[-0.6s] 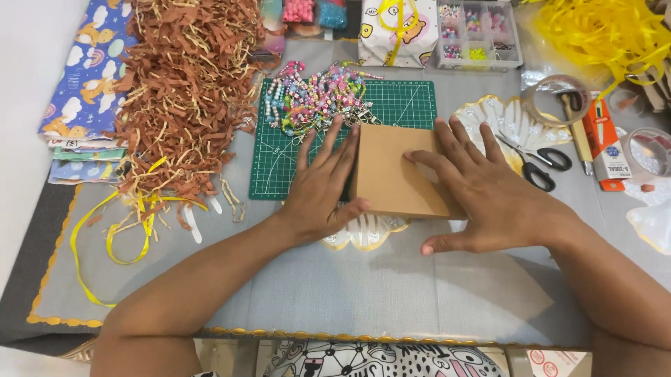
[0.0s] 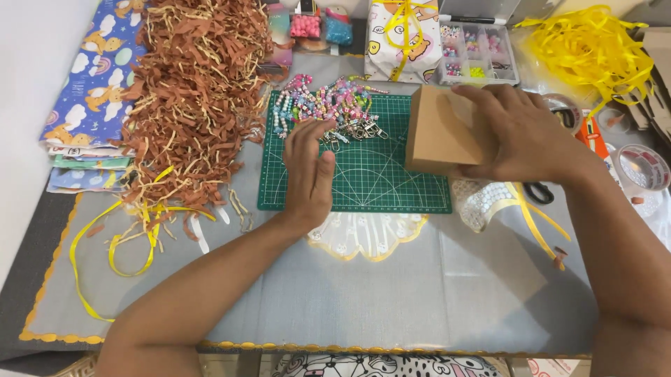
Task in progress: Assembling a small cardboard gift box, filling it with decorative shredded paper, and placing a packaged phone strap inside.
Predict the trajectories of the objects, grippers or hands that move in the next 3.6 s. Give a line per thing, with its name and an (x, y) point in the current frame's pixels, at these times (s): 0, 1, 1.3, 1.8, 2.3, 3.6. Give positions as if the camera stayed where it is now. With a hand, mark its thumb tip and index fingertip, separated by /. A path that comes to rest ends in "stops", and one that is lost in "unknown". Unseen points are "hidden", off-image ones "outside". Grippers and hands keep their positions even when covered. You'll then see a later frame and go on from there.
small brown cardboard box: (451, 130) (443, 105) (451, 102) (455, 96) (456, 100) (415, 96)
left hand: (326, 157)/(336, 125) (365, 169)/(370, 148) (425, 161)/(454, 122) (482, 137)/(500, 111) (481, 147)/(498, 124) (370, 94)/(380, 94)
right hand: (456, 178)/(454, 91) (479, 152)/(496, 105) (473, 144)/(494, 123) (490, 136)/(493, 133) (479, 147)/(504, 137) (445, 150)/(459, 100)

